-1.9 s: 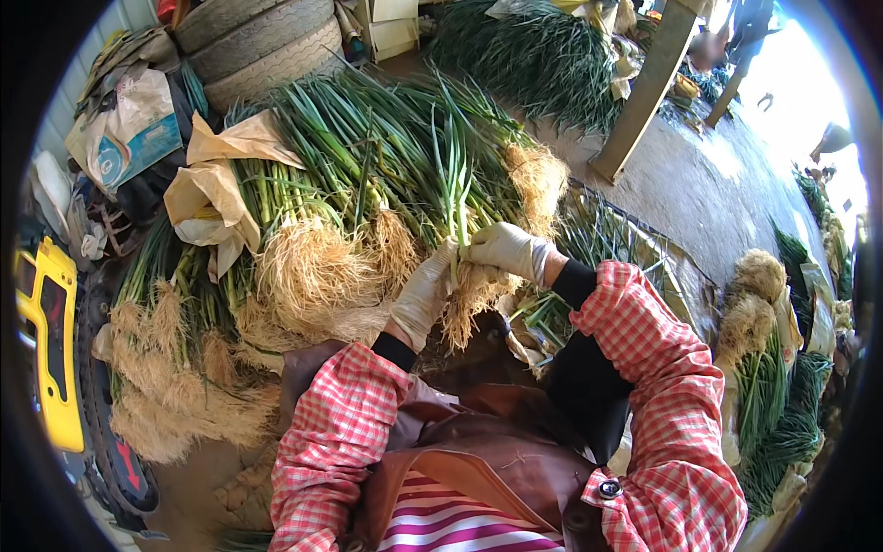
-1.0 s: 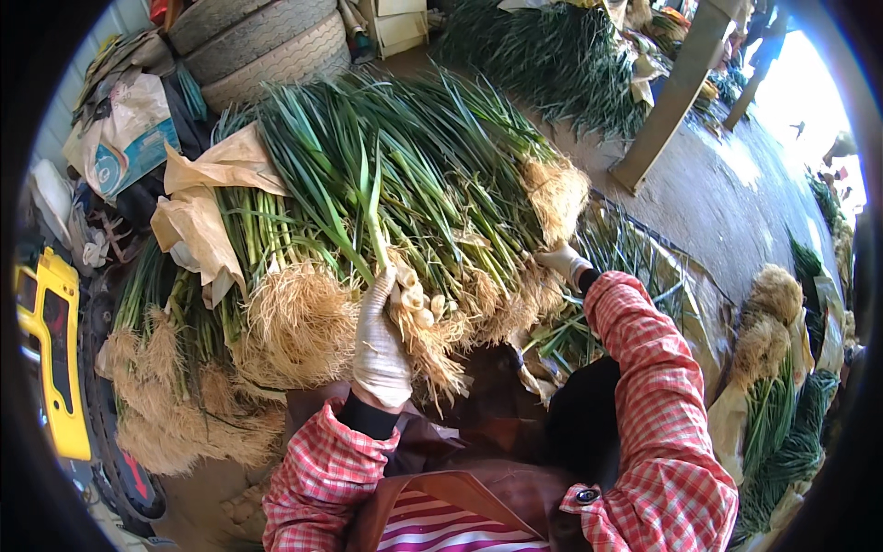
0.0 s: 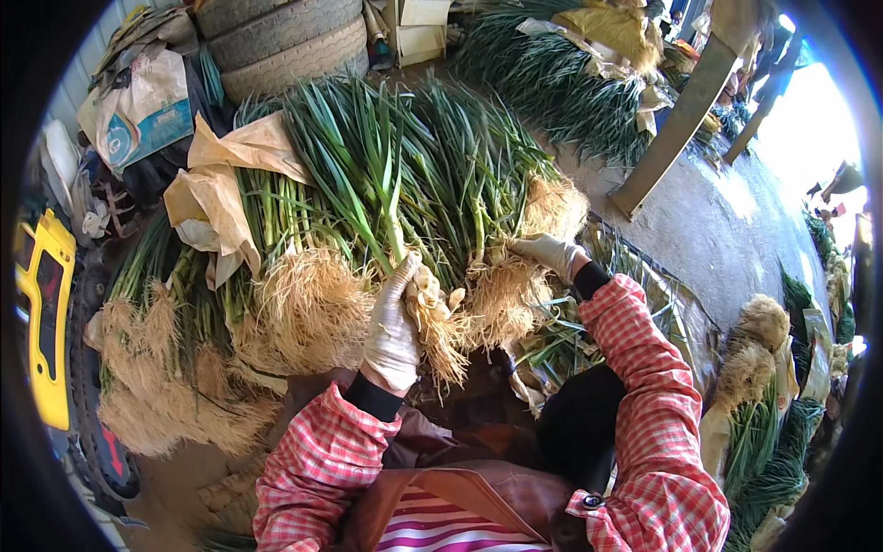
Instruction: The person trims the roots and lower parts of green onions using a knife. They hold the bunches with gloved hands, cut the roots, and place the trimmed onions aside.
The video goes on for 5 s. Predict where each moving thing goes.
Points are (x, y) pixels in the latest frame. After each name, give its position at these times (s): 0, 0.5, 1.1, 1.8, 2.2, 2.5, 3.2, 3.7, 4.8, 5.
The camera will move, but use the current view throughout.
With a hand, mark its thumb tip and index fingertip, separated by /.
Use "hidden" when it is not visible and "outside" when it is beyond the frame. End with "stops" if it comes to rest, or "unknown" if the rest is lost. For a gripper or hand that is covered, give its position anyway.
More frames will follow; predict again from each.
bunch of green onions: (393, 232) (390, 235) (399, 244) (416, 262) (422, 264) (417, 263) (422, 266) (434, 270) (430, 254) (427, 254)
single green onion: hidden (524, 206) (542, 166) (472, 247) hidden hidden hidden hidden hidden hidden
left hand: (410, 256)/(415, 284) (409, 256)/(415, 277) (423, 262)/(440, 274) (448, 285)/(456, 285) (447, 288)/(452, 284) (441, 286)/(452, 284) (445, 289)/(457, 286) (457, 298)/(464, 296) (450, 274)/(465, 282) (456, 278)/(467, 283)
right hand: (510, 245)/(508, 250) (528, 210)/(535, 221) (551, 178)/(563, 179) (478, 232)/(475, 261) (448, 253)/(446, 282) (523, 211)/(508, 233) (470, 236)/(462, 252) (453, 240)/(455, 253) (468, 237)/(477, 273) (459, 246)/(469, 272)

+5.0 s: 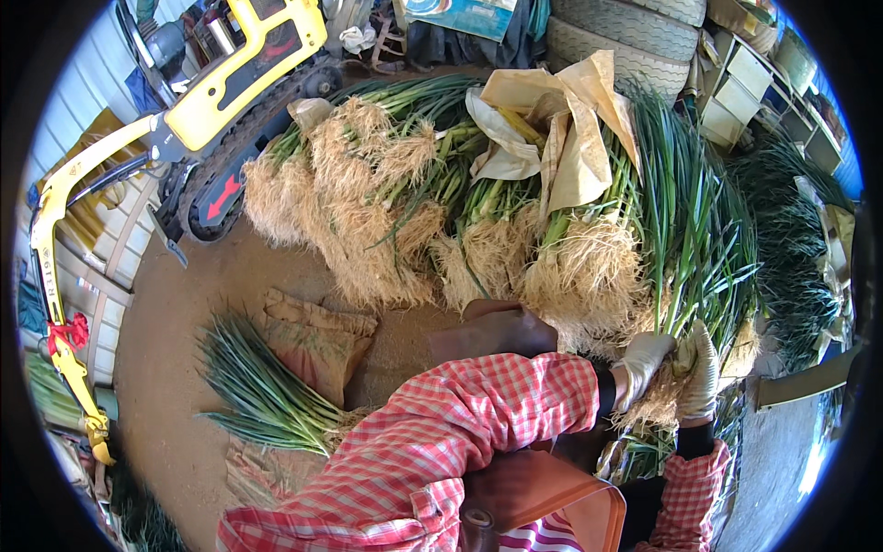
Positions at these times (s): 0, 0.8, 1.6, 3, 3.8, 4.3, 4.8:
bunch of green onions: (675, 309) (691, 324) (679, 319) (699, 328) (700, 271) (676, 296) (674, 323)
single green onion: hidden hidden hidden hidden hidden (721, 349) (738, 342)
left hand: (672, 342)/(671, 352) (696, 353)/(706, 360) (672, 357)/(675, 371) (670, 346)/(673, 350) (692, 295)/(692, 307) (682, 329)/(683, 341) (684, 357)/(685, 365)
right hand: (703, 325)/(695, 348) (727, 319)/(712, 309) (697, 312)/(686, 311) (699, 340)/(683, 336) (703, 493)/(707, 496) (715, 355)/(718, 360) (736, 359)/(738, 366)

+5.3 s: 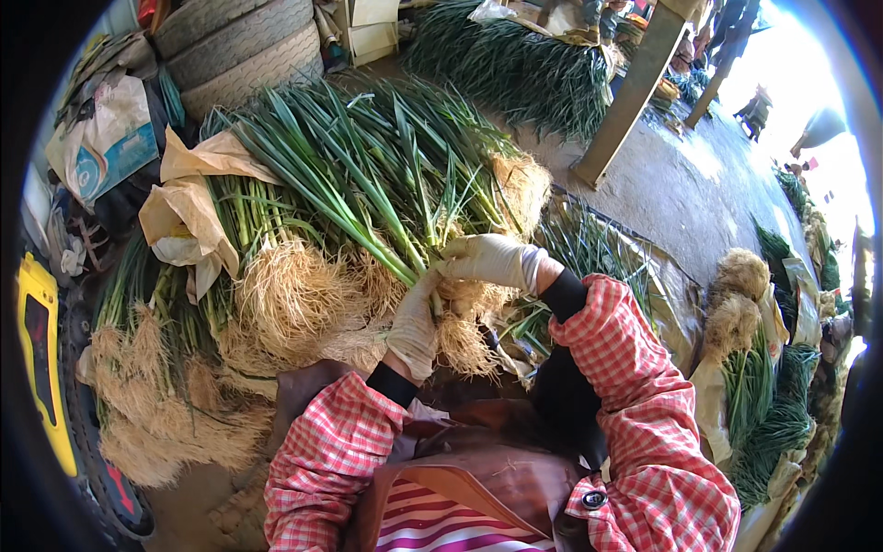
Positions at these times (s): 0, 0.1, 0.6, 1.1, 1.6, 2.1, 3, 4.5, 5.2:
bunch of green onions: (410, 257) (410, 260) (406, 254) (405, 255) (402, 251) (409, 251) (401, 231) (424, 260) (427, 259)
long green onion leaf: hidden hidden hidden hidden hidden (454, 192) (606, 208) hidden hidden
left hand: (433, 269)/(445, 270) (433, 271)/(445, 271) (425, 273)/(444, 272) (420, 272)/(438, 271) (407, 262)/(427, 260) (409, 263)/(435, 263) (402, 259)/(417, 247) (447, 275)/(455, 274) (453, 282)/(452, 278)
right hand: (441, 268)/(446, 259) (449, 240)/(453, 252) (426, 220)/(416, 224) (419, 227)/(431, 230) (422, 248)/(418, 261) (421, 265)/(417, 283) (571, 252)/(571, 255) (460, 201)/(447, 208) (428, 231)/(457, 245)

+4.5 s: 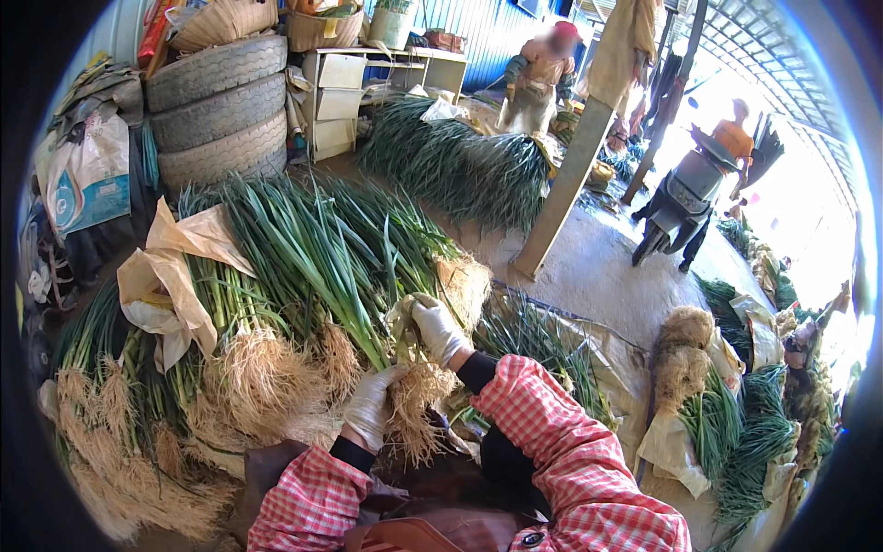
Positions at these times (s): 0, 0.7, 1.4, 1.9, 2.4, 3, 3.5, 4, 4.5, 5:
bunch of green onions: (378, 352) (380, 352) (367, 350) (359, 345) (366, 331) (352, 335) (357, 330) (368, 342) (364, 346) (349, 337)
long green onion leaf: hidden hidden hidden (380, 266) (427, 265) (376, 316) (582, 314) hidden hidden hidden
left hand: (398, 365)/(405, 364) (404, 372)/(402, 368) (393, 373)/(403, 376) (372, 362)/(378, 365) (369, 349)/(386, 345) (367, 347)/(378, 349) (373, 340)/(382, 342) (377, 356)/(391, 353) (374, 359)/(383, 361) (370, 350)/(382, 355)
right hand: (408, 301)/(397, 307) (380, 328)/(406, 340) (367, 328)/(386, 328) (366, 329)/(382, 333) (399, 313)/(390, 315) (406, 335)/(396, 353) (578, 334)/(585, 334) (405, 357)/(400, 357) (384, 387)/(393, 383) (404, 410)/(411, 404)

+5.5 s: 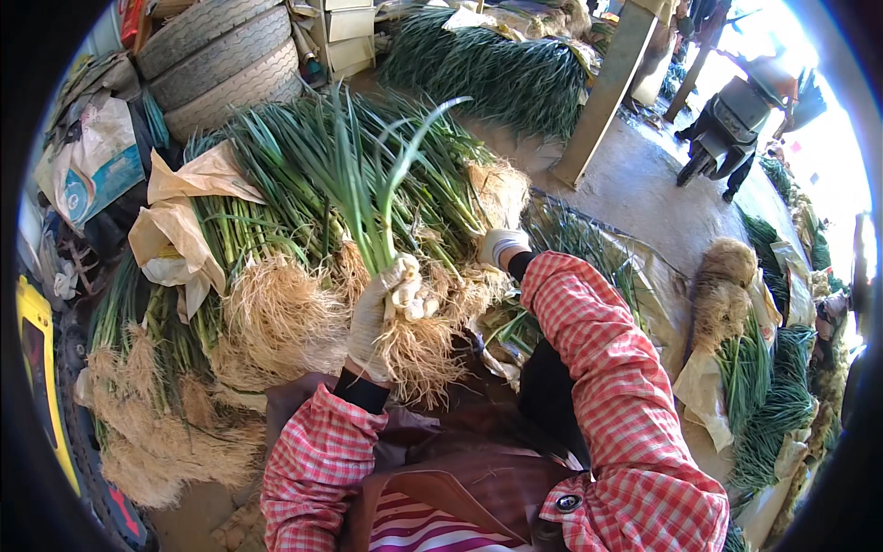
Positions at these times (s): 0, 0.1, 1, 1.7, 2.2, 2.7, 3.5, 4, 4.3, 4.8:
bunch of green onions: (378, 254) (360, 247) (396, 264) (381, 259) (370, 252) (362, 257) (388, 273) (404, 278) (396, 275) (386, 264)
left hand: (396, 264)/(408, 269) (384, 258)/(392, 265) (414, 284)/(432, 286) (384, 281)/(398, 283) (370, 274)/(388, 279) (369, 273)/(385, 276) (417, 290)/(436, 290) (425, 297)/(438, 303) (411, 290)/(427, 291) (397, 277)/(405, 282)
right hand: (480, 249)/(488, 242) (482, 238)/(489, 233) (406, 247)/(401, 259) (393, 244)/(399, 264) (391, 263)/(398, 283) (409, 311)/(411, 322) (400, 240)/(393, 251) (406, 238)/(413, 249) (429, 224)/(426, 240) (460, 250)/(455, 273)

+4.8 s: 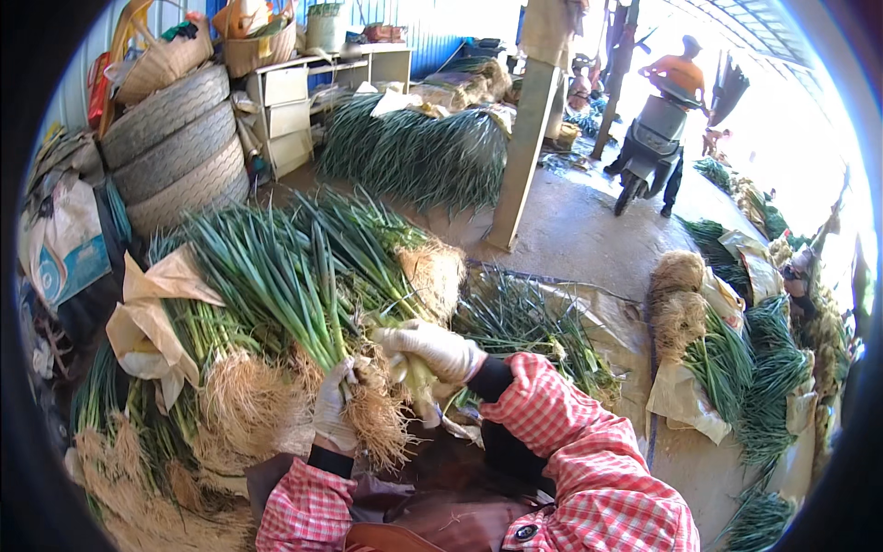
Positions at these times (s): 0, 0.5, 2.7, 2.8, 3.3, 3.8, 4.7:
bunch of green onions: (333, 352) (337, 354) (323, 345) (323, 346) (284, 331) (245, 319) (310, 350)
long green onion leaf: hidden hidden (337, 308) (337, 308) (498, 239) hidden hidden
left hand: (344, 362)/(352, 366) (361, 365)/(377, 362) (330, 358)/(344, 354) (331, 355)/(345, 350) (286, 350)/(302, 339) (227, 334)/(239, 321) (336, 361)/(348, 350)
right hand: (385, 333)/(387, 352) (478, 319)/(491, 312) (390, 334)/(389, 352) (395, 336)/(395, 354) (537, 301)/(526, 320) (467, 297)/(472, 293) (410, 286)/(421, 300)

